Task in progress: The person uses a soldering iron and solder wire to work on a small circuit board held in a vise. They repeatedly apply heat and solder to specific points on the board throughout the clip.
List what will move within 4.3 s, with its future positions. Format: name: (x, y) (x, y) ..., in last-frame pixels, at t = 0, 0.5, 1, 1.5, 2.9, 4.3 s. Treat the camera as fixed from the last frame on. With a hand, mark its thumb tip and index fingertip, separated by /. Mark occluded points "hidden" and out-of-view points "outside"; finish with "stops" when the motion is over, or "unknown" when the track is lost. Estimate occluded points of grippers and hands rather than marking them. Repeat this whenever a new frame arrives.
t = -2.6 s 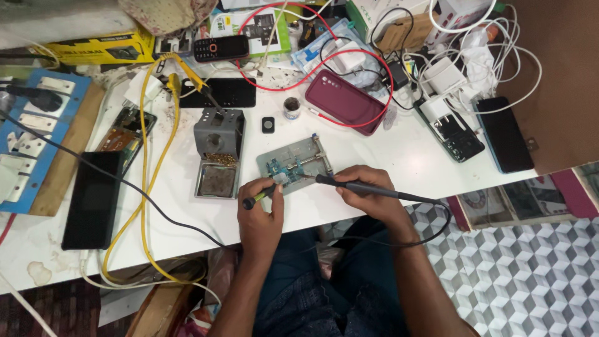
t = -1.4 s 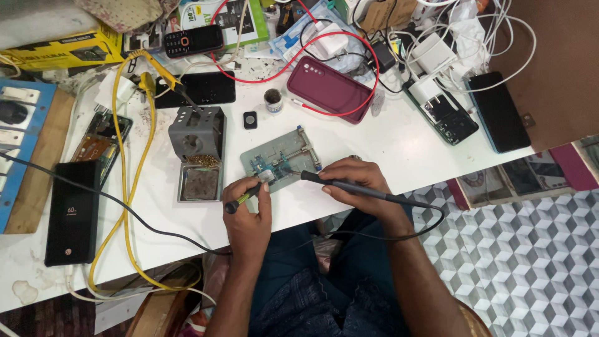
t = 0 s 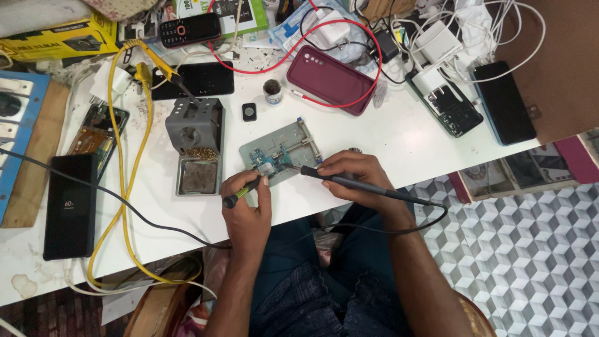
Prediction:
right hand: (324, 186)/(320, 176) (328, 186)/(324, 176) (335, 179)/(332, 172) (332, 182)/(330, 173) (332, 185)/(329, 173) (330, 194)/(324, 183)

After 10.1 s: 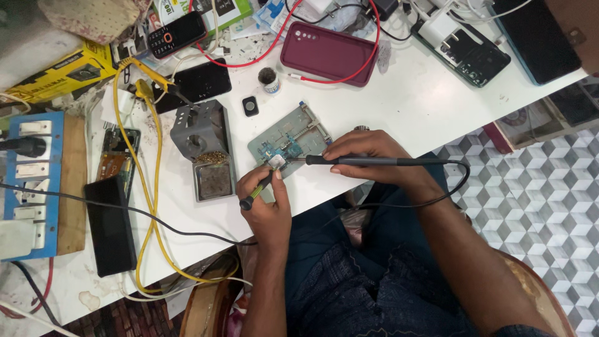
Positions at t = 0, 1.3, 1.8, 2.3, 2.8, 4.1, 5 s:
grey and black soldering iron: (352, 161) (364, 168) (363, 169) (360, 176) (353, 186) stops
right hand: (335, 174)/(328, 160) (340, 170)/(342, 159) (343, 173)/(341, 160) (342, 179)/(339, 168) (340, 188)/(332, 177) stops

